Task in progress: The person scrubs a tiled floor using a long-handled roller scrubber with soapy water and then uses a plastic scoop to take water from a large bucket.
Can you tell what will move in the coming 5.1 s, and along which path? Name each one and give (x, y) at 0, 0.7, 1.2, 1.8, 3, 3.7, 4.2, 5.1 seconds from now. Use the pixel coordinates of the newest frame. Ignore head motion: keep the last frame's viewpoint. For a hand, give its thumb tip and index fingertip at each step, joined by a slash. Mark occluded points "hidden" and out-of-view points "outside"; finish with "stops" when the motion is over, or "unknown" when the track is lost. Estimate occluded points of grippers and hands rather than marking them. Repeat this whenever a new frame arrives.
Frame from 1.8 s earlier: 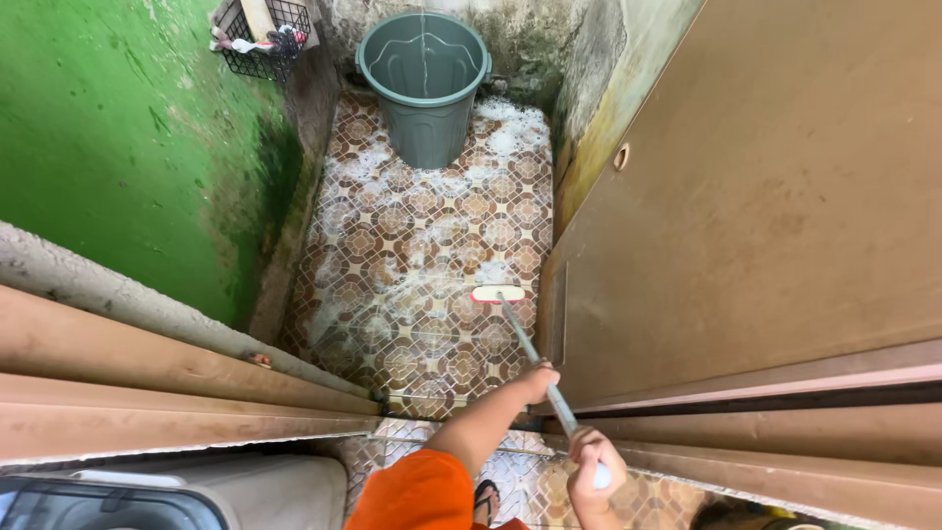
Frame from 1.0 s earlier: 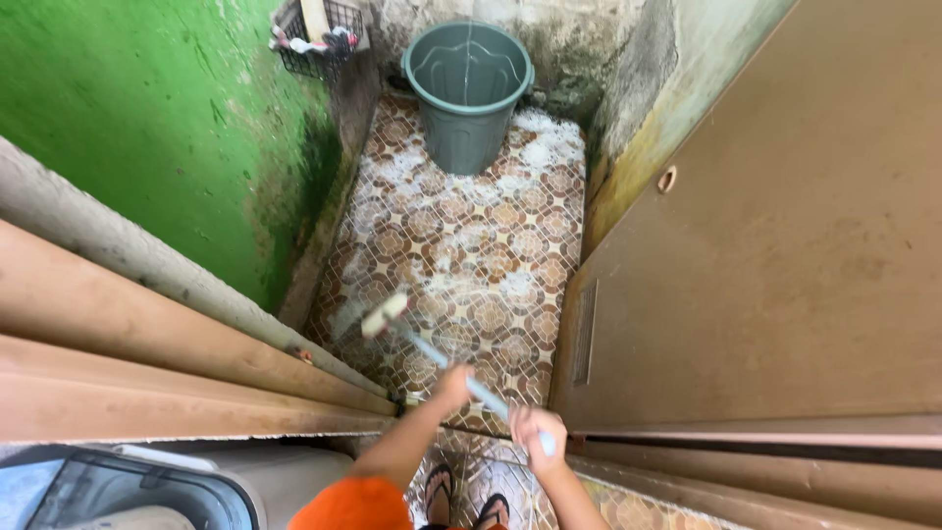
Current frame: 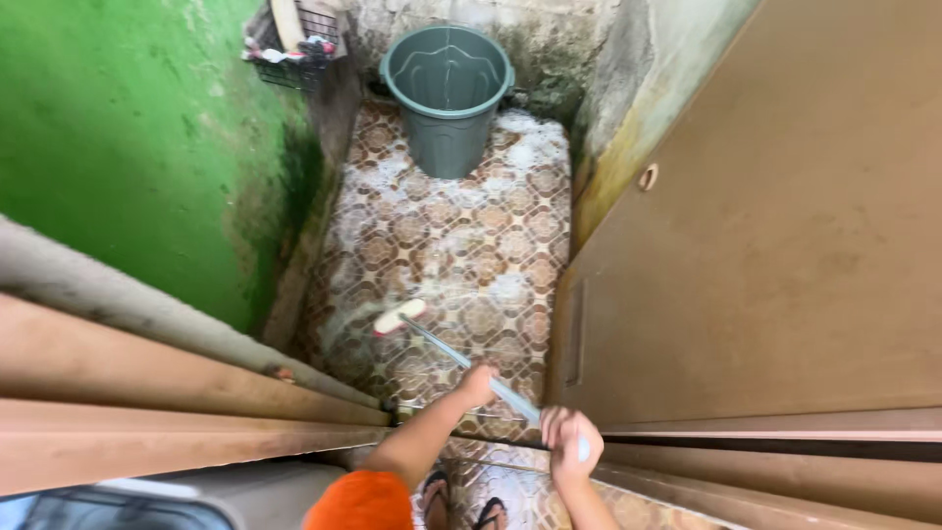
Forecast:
long-handled floor scrubber: (462, 362) (549, 376) (565, 387) (546, 390) (564, 373) (564, 336) (547, 360) (530, 341)
left hand: (502, 384)/(502, 381) (575, 406)/(570, 405) (591, 423)/(584, 414) (573, 432)/(563, 431) (437, 397)/(444, 385) (443, 439)/(449, 429) (420, 405)/(427, 398) (424, 364)/(430, 359)
right hand: (566, 433)/(558, 450) (622, 482)/(609, 490) (661, 478)/(648, 488) (629, 499)/(619, 512) (620, 424)/(615, 411) (596, 415)/(594, 412) (583, 469)/(581, 449) (571, 476)/(570, 445)

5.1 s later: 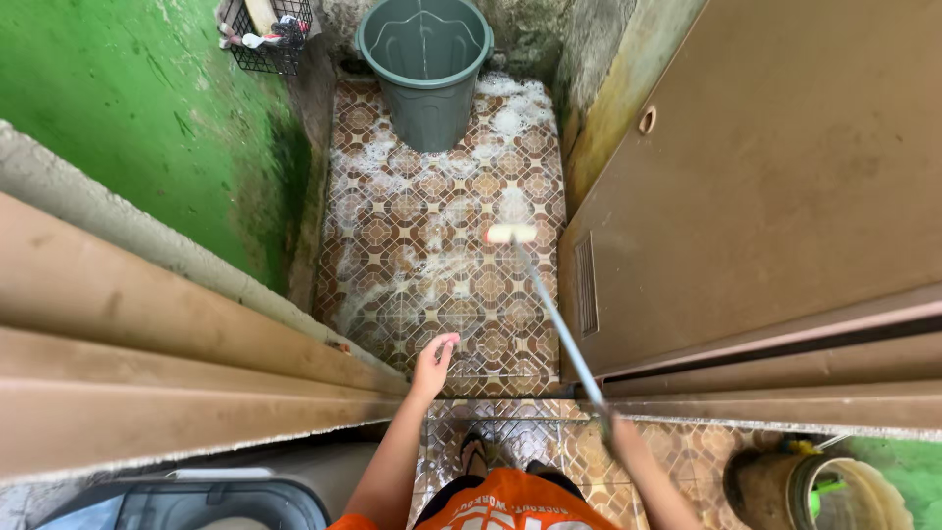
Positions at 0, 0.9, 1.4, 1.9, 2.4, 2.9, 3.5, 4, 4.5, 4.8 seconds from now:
long-handled floor scrubber: (549, 306) (523, 228) (528, 221) (485, 102) (485, 194) (392, 131) (362, 105) (342, 93) (348, 101) (358, 147)
left hand: (451, 344)/(456, 337) (416, 259)/(420, 254) (397, 224)/(401, 220) (370, 166)/(374, 163) (372, 151)/(376, 150) (359, 166)/(362, 164) (308, 152)/(310, 150) (295, 140)/(298, 139) stops
right hand: (607, 427)/(602, 399) (564, 299)/(555, 281) (577, 308)/(570, 281) (508, 153)/(506, 139) (522, 188)/(517, 178) (444, 165)/(444, 162) (404, 138)/(397, 131) (374, 132)/(372, 122) (373, 144)/(368, 127) (403, 201)/(398, 179)

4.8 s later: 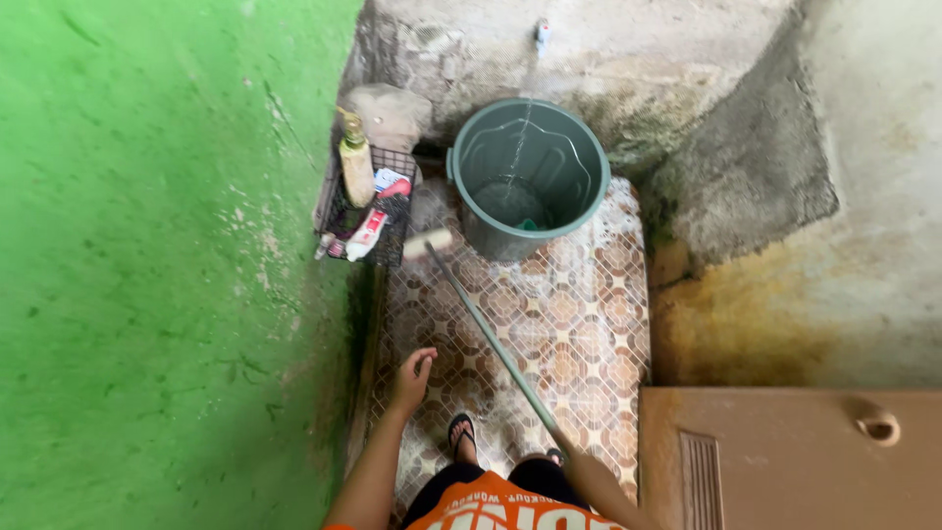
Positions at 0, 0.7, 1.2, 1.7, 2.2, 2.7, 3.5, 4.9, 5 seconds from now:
long-handled floor scrubber: (489, 336) (597, 393) outside outside outside outside outside hidden hidden
left hand: (429, 356)/(433, 349) (508, 369)/(513, 361) (663, 436)/(661, 434) outside outside outside (684, 369)/(685, 367) (484, 189)/(487, 190) (486, 184)/(489, 185)
right hand: (555, 455)/(546, 414) (722, 485)/(717, 465) outside outside outside outside outside (560, 217)/(559, 205) (567, 227)/(559, 216)

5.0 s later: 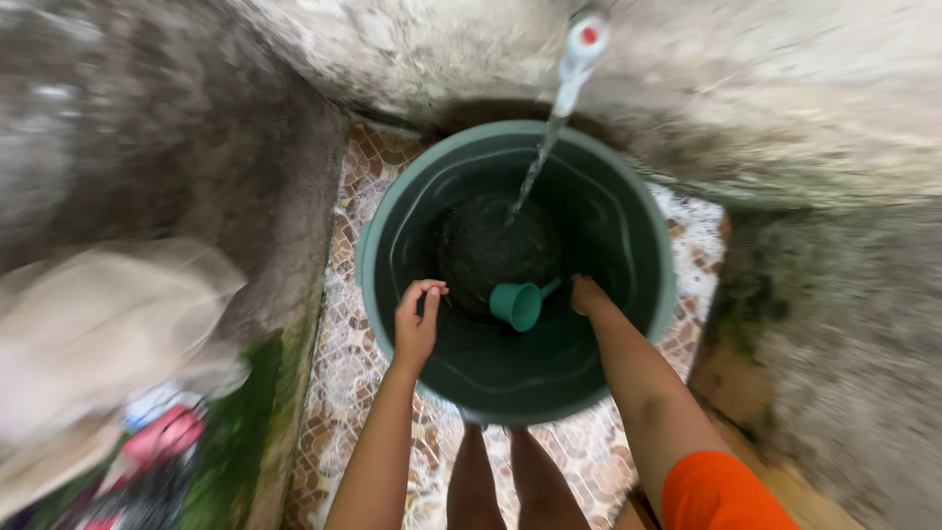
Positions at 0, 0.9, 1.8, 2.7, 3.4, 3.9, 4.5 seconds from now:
green plastic water scoop: (520, 303) (529, 299) (723, 147) (781, 80) (801, 99) (750, 128) (746, 113)
left hand: (436, 288)/(443, 286) (438, 290)/(441, 285) (519, 162)/(525, 151) (547, 144)/(564, 147) (537, 167)/(541, 156) (562, 186)/(549, 188) (534, 183)/(552, 190)
right hand: (582, 299)/(572, 273) (538, 327)/(543, 327) (639, 262)/(647, 273) (650, 270)/(650, 269) (653, 267)/(664, 268) (634, 279)/(641, 277) (624, 268)/(646, 275)

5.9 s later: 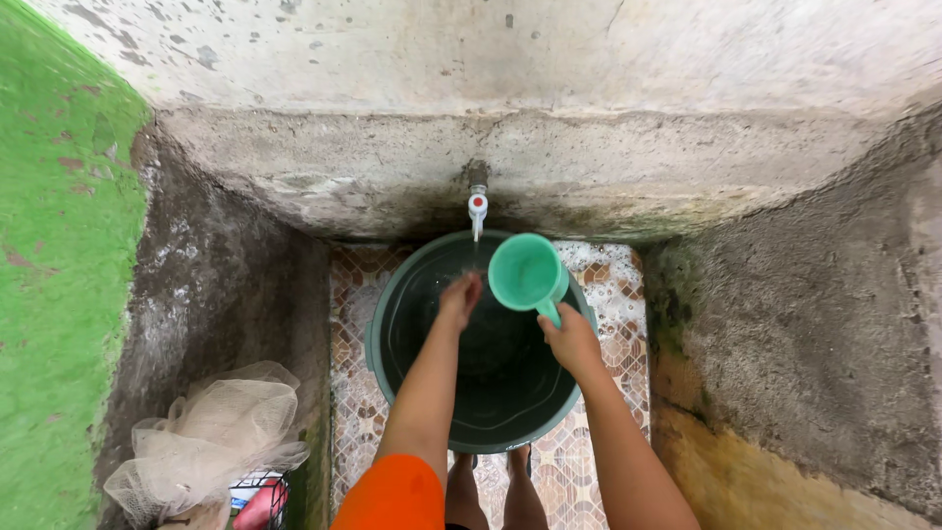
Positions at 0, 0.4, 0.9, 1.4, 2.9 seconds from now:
green plastic water scoop: (528, 275) (511, 321) (520, 286) (505, 322) (351, 216)
left hand: (470, 271)/(475, 270) (466, 308)/(483, 307) (433, 299)/(450, 295) (433, 307)/(435, 298) (361, 327)/(361, 316)
right hand: (541, 317)/(548, 310) (528, 375)/(533, 365) (539, 312)/(538, 305) (514, 334)/(518, 335) (395, 278)/(390, 262)

